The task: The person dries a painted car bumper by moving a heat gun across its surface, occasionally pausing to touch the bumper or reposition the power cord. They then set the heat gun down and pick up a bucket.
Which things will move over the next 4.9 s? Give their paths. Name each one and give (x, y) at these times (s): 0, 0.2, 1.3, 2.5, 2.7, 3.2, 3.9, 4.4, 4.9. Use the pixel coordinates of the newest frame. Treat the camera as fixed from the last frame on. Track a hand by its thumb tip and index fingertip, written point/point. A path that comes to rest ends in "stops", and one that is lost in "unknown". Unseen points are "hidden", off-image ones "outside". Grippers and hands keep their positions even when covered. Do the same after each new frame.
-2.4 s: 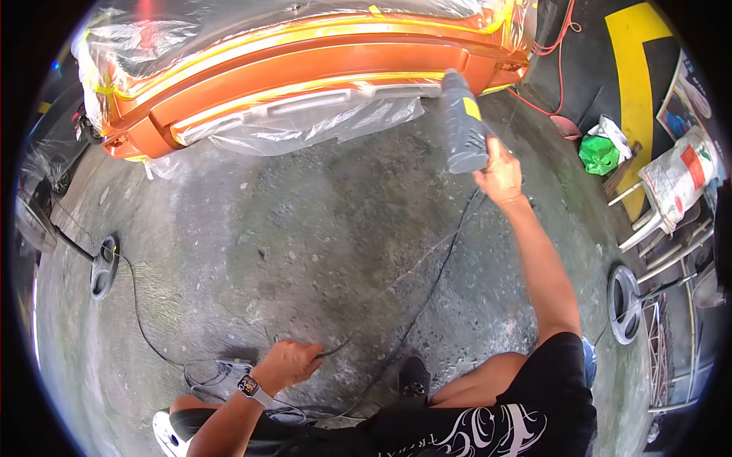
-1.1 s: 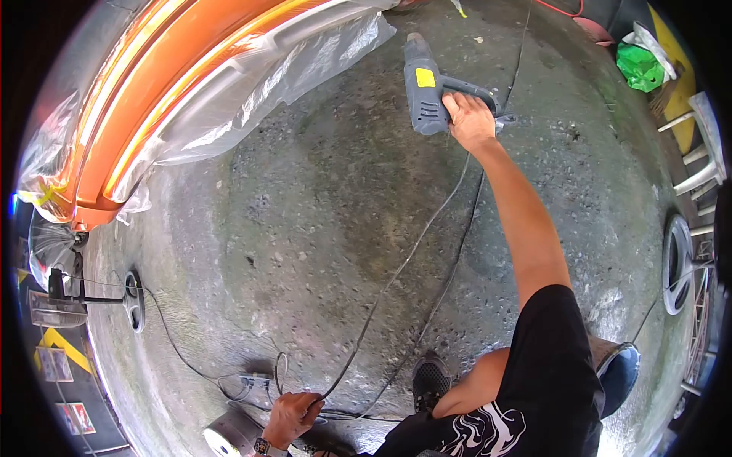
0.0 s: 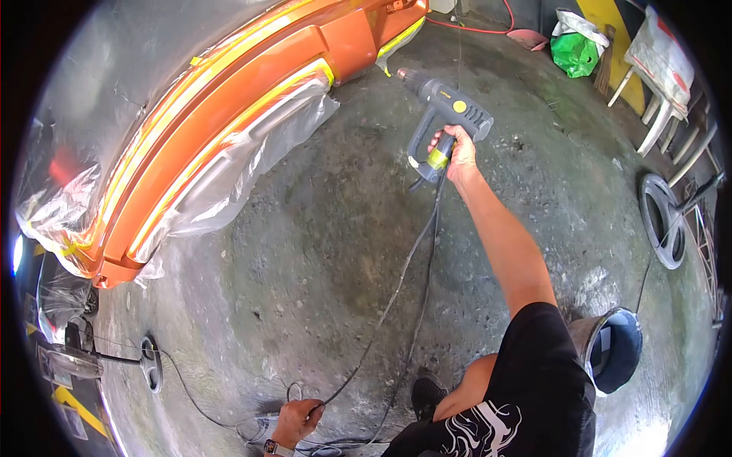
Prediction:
gray heat gun: (453, 112) (463, 90) (454, 13) (93, 98) (57, 176) (53, 273) (63, 317) (101, 350) (105, 343)
heat gun power cord: (396, 291) (391, 279) (424, 303) (217, 359) (176, 376) (136, 369) (141, 380) (156, 395) (164, 395)
left hand: (322, 409)/(320, 407) (321, 408)/(320, 405) (312, 410)/(308, 407) (252, 448)/(244, 442) (235, 454)/(229, 449) (208, 448)/(209, 445) (183, 438)/(189, 434) (184, 440)/(190, 436) (194, 440)/(198, 436)
right hand: (445, 127)/(443, 129) (451, 103)/(449, 105) (464, 39)/(465, 42) (90, 104)/(106, 89) (57, 180)/(64, 167) (54, 278)/(56, 268) (67, 323)/(65, 311) (107, 353)/(94, 339) (117, 344)/(103, 341)

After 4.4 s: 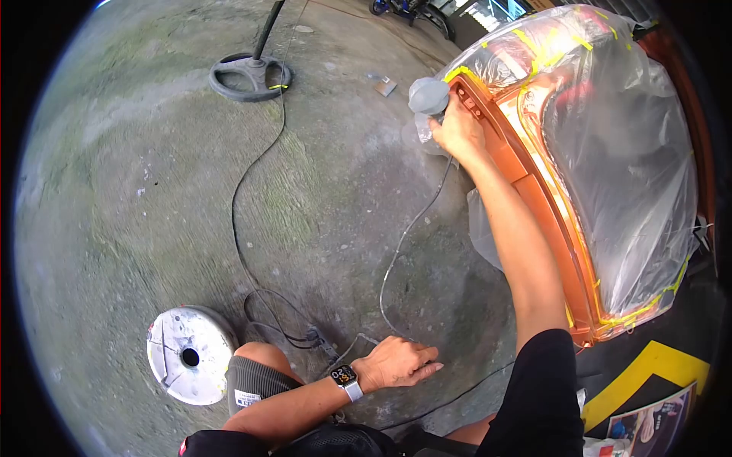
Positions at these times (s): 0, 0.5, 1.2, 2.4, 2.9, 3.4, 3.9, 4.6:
gray heat gun: (430, 98) (468, 149) (503, 221) (561, 340) (577, 373) (547, 370) (546, 368) (568, 351)
heat gun power cord: (399, 246) (425, 282) (446, 334) (497, 387) (501, 395) (488, 401) (483, 394) (503, 392)
left hand: (437, 368)/(425, 361) (434, 374)/(424, 367) (438, 402)/(432, 394) (456, 408)/(454, 403) (455, 407)/(453, 403) (448, 407)/(446, 403) (440, 405)/(439, 400) (454, 410)/(452, 405)
right hand: (431, 119)/(453, 98) (472, 186)/(487, 166) (496, 256)/(514, 242) (550, 360)/(566, 352) (560, 381)/(565, 380) (533, 378)/(543, 378) (534, 374)/(538, 374) (554, 362)/(560, 360)

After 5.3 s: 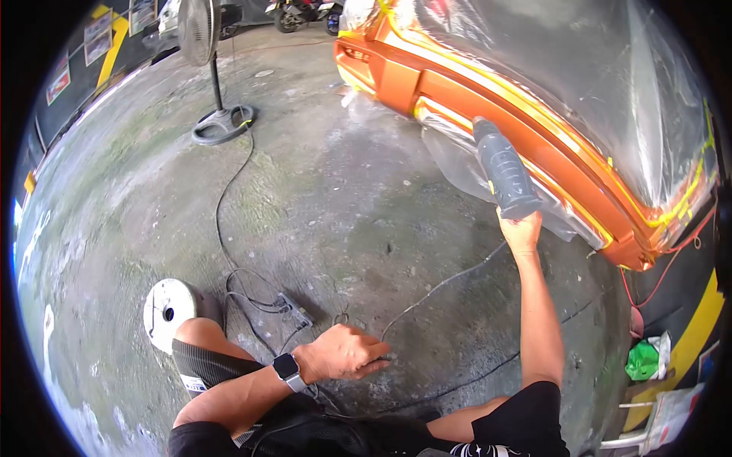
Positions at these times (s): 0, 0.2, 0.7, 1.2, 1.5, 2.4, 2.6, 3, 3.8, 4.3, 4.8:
gray heat gun: (503, 169) (462, 147) (366, 179) (321, 207) (334, 165) (356, 176) (331, 143) (301, 112) (269, 57) (285, 63) (295, 88)
heat gun power cord: (437, 288) (397, 284) (343, 283) (292, 295) (282, 288) (324, 274) (307, 253) (301, 192) (253, 161) (259, 162) (261, 174)
left hand: (382, 363)/(374, 353) (376, 365)/(365, 354) (314, 239)/(314, 227) (294, 212)/(314, 193) (214, 233)/(208, 220) (191, 280)/(186, 276) stops
right hand: (501, 204)/(511, 190) (459, 186)/(470, 168) (390, 219)/(391, 186) (319, 265)/(334, 242) (334, 218)/(350, 197) (360, 209)/(370, 194) (329, 176)/(344, 160) (298, 141)/(312, 132) (263, 82)/(270, 77) (277, 91)/(286, 84) (287, 118)/(296, 111)

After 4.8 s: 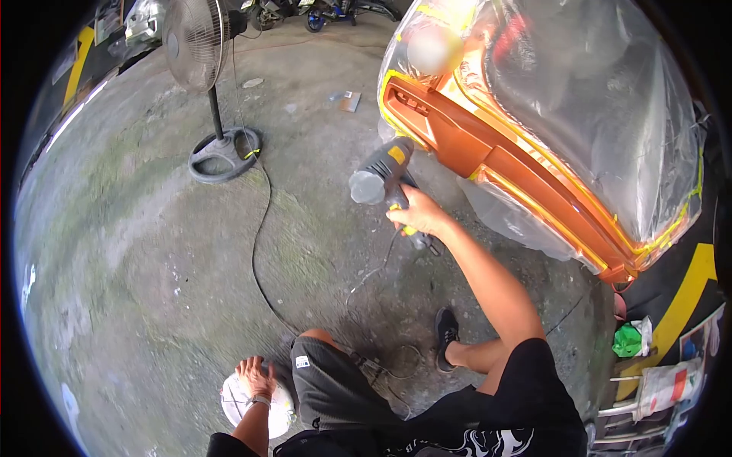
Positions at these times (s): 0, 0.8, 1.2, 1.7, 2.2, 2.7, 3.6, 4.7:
gray heat gun: (384, 171) (486, 63) (514, 80) (597, 147) (644, 218) (655, 269) (666, 295) (582, 279)
heat gun power cord: (366, 278) (418, 257) (438, 268) (476, 310) (542, 332) (572, 341) (572, 337) (548, 363)
right hand: (387, 215)/(386, 199) (496, 91)/(477, 86) (528, 111)/(509, 106) (605, 184)/(586, 171) (647, 249)/(634, 234) (656, 288)/(648, 276) (662, 305)/(659, 297) (570, 310)/(572, 291)

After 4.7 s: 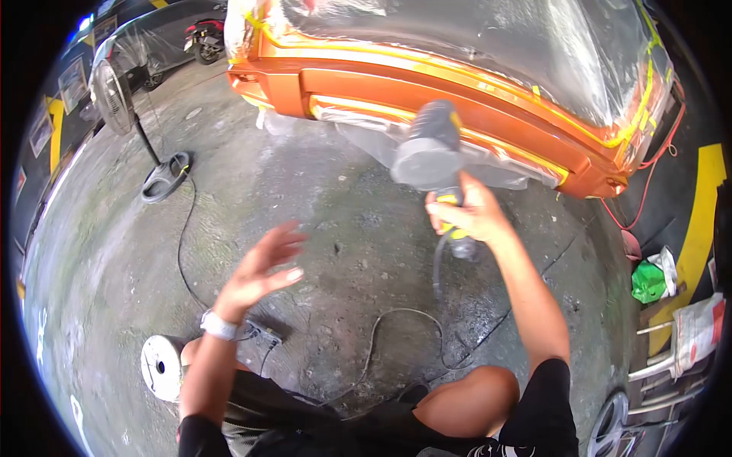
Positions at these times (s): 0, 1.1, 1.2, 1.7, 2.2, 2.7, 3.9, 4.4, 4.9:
gray heat gun: (432, 151) (388, 164) (431, 174) (567, 236) (570, 257) (565, 251) (599, 252) (582, 254) (628, 219)
heat gun power cord: (417, 313) (425, 304) (444, 305) (495, 323) (521, 342) (520, 357) (529, 343) (525, 344) (555, 339)
left hand: (302, 277)/(296, 223) (414, 214)/(403, 199) (451, 226)/(441, 198) (559, 271)/(558, 262) (565, 282)/(559, 272) (561, 275)/(553, 262) (590, 271)/(586, 260) (575, 275)/(570, 262) (621, 244)/(620, 233)
right hand: (428, 209)/(429, 179) (389, 413)/(381, 385) (400, 414)/(392, 387) (449, 421)/(451, 409) (484, 401)/(479, 393) (492, 393)/(492, 380) (512, 388)/(501, 381) (489, 398)/(486, 386) (507, 396)/(505, 385)

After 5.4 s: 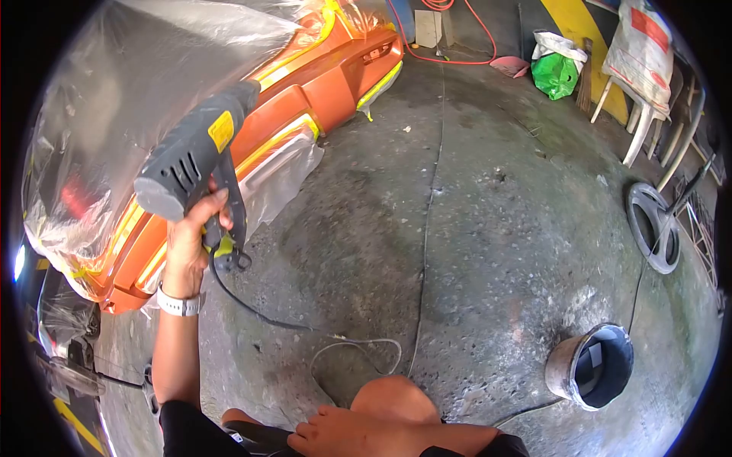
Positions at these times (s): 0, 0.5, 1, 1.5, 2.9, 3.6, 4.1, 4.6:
gray heat gun: (200, 154) (351, 187) (331, 183) (187, 287) (150, 373) (85, 356) (63, 316) (73, 306)
heat gun power cord: (326, 336) (379, 348) (389, 341) (277, 379) (226, 440) (82, 402) (70, 380) (78, 374)
left hand: (222, 194)/(214, 183) (359, 226)/(353, 203) (333, 222)/(320, 209) (208, 312)/(200, 304) (166, 377)/(170, 382) outside outside outside
right hand: (306, 453)/(310, 445) outside outside outside (221, 429)/(201, 402) (90, 390)/(78, 355) (71, 360)/(62, 333) (81, 353)/(69, 323)

